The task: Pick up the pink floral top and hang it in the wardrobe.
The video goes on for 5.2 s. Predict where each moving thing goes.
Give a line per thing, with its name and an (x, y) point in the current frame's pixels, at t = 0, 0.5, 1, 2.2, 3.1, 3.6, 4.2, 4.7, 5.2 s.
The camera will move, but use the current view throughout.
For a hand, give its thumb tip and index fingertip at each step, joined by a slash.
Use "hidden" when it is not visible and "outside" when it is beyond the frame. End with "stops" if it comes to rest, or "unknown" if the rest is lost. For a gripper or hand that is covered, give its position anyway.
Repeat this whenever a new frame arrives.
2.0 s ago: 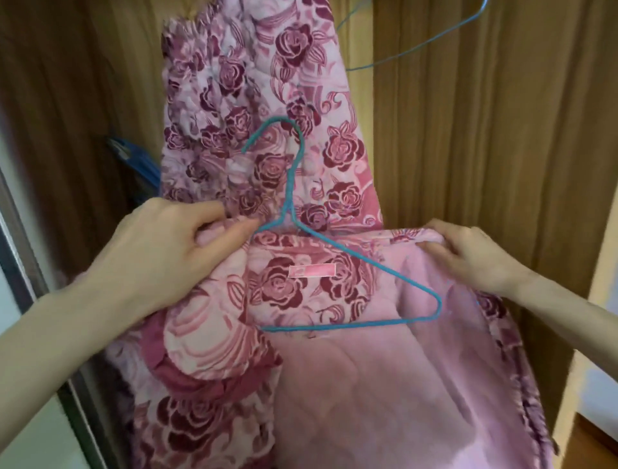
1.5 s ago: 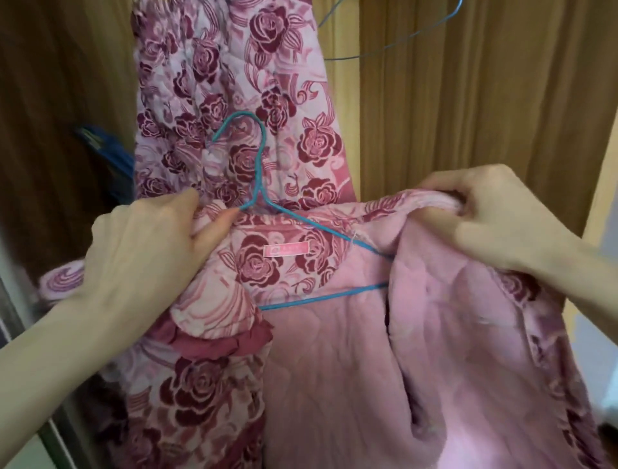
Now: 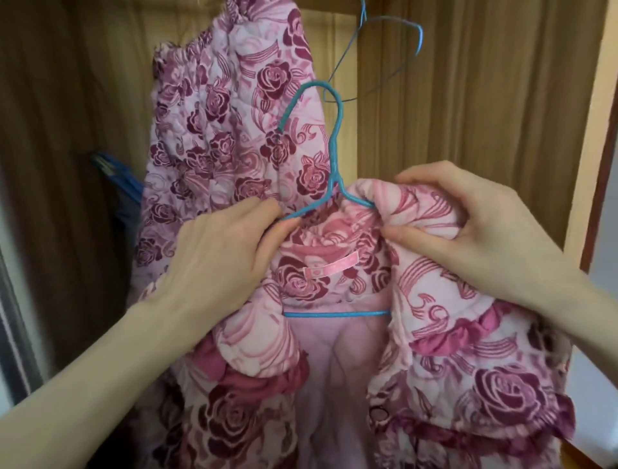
pink floral top: (352, 353) (470, 324) (587, 291) (446, 223) (399, 168) (406, 169) (371, 167) (393, 141) (380, 145)
blue wire hanger: (334, 213) (454, 181) (564, 139) (385, 57) outside outside outside outside outside
left hand: (292, 218)/(275, 228) (431, 225)/(365, 219) (504, 165)/(478, 177) (327, 113)/(296, 105) (345, 39)/(335, 9) (332, 16)/(321, 3) (325, 19)/outside (367, 3)/outside (344, 36)/(343, 17)

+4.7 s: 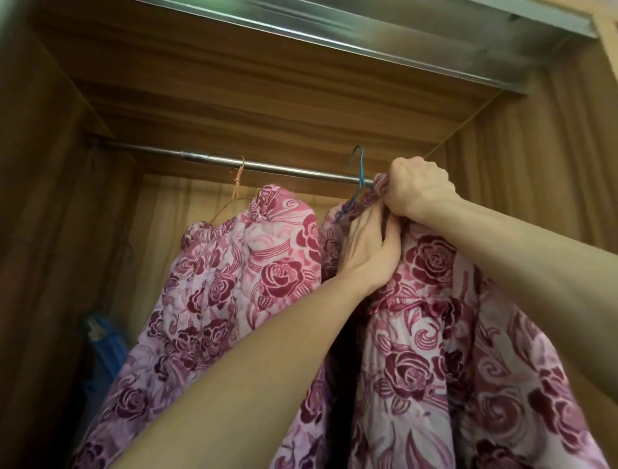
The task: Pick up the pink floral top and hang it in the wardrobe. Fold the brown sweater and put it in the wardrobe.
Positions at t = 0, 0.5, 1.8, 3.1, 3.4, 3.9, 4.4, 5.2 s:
pink floral top: (430, 348) (411, 343) outside hidden hidden hidden hidden hidden
blue wire hanger: (360, 187) (348, 201) (327, 243) hidden hidden hidden hidden hidden
left hand: (389, 214)/(390, 198) (366, 232)/(365, 215) outside/(422, 417) unknown
right hand: (388, 187)/(398, 181) (371, 210)/(379, 200) outside/(544, 402) unknown

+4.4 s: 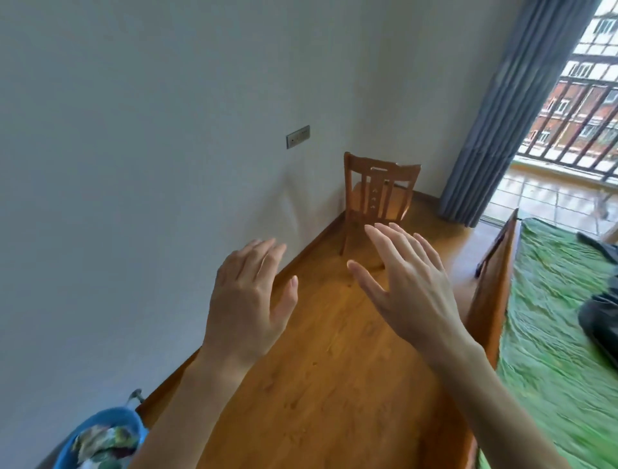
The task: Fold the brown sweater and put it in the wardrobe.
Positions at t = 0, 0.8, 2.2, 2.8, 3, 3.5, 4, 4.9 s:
left hand: (296, 276)/(282, 249) (446, 201)/(439, 188) (512, 116)/(510, 111) (562, 101)/(564, 95) (569, 103)/(573, 93) (599, 92)/(605, 87) outside outside
right hand: (352, 262)/(370, 229) (481, 217)/(505, 203) (538, 116)/(553, 115) (585, 107)/(601, 107) (591, 104)/(607, 105) (613, 92)/outside outside outside

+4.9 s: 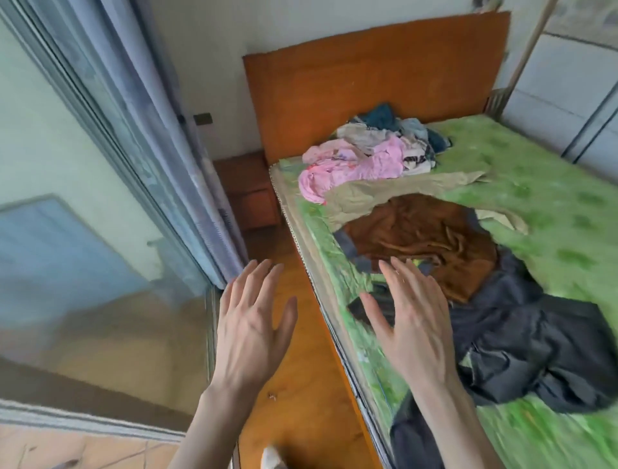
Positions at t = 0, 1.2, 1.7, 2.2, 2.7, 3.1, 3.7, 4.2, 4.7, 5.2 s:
brown sweater with grey collar: (425, 240) (425, 240) (425, 240) (425, 240) (425, 240) (422, 243) (417, 206) (421, 160) (397, 145) (397, 151)
left hand: (289, 295)/(277, 268) (403, 164)/(407, 154) (424, 149)/(430, 142) (448, 164)/(454, 161) (450, 199)/(453, 200) (452, 209)/(460, 205) (443, 164)/(436, 162) (451, 113)/(438, 120) (449, 103)/(448, 111) (446, 99)/(440, 111)
right hand: (369, 292)/(387, 264) (439, 177)/(464, 177) (447, 160)/(468, 162) (465, 175)/(482, 180) (477, 216)/(483, 223) (476, 235)/(487, 239) (487, 198)/(487, 200) (484, 124)/(477, 147) (429, 117)/(432, 112) (429, 138)/(440, 131)

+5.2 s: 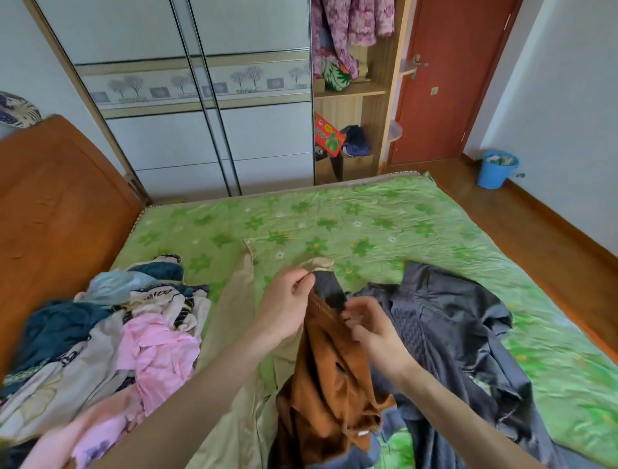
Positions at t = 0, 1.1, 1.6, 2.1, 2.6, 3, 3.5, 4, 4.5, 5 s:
brown sweater with grey collar: (328, 387) (276, 360) (312, 337) (332, 312) (317, 302) (354, 363) (348, 409) (319, 392) (320, 385) (321, 395)
left hand: (310, 273)/(311, 289) (193, 220)/(217, 221) (200, 234)/(204, 258) (228, 259)/(233, 251) (209, 230)/(206, 242) (237, 299)/(226, 297) (245, 308)/(234, 328) (270, 306)/(259, 321) (276, 316)/(268, 322) (301, 335)/(294, 320)
right hand: (350, 328)/(343, 307) (328, 337)/(323, 287) (368, 247)/(383, 240) (400, 201)/(400, 209) (406, 212)/(412, 205) unknown

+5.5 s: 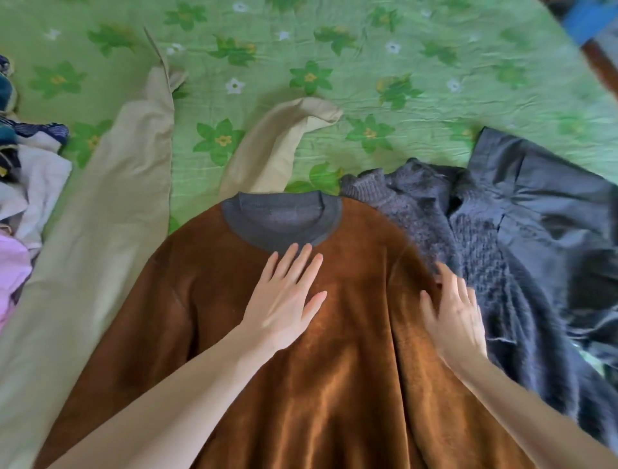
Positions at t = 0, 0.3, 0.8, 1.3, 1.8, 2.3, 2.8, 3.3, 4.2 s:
brown sweater with grey collar: (295, 358) (287, 361) (300, 370) (317, 356) (339, 327) (358, 310) (370, 326) (317, 354) (296, 369)
left hand: (324, 290)/(315, 258) (353, 320)/(346, 285) (418, 321)/(397, 282) (473, 298)/(502, 273) (532, 279)/(523, 276) (512, 280)/(498, 263) (516, 318)/(497, 277) (542, 335)/(534, 338) (194, 299)/(197, 308)
right hand: (424, 297)/(437, 269) (435, 339)/(453, 342) (545, 337)/(536, 348) (587, 340)/(592, 353) outside outside outside (535, 333)/(523, 325) (410, 271)/(408, 245)

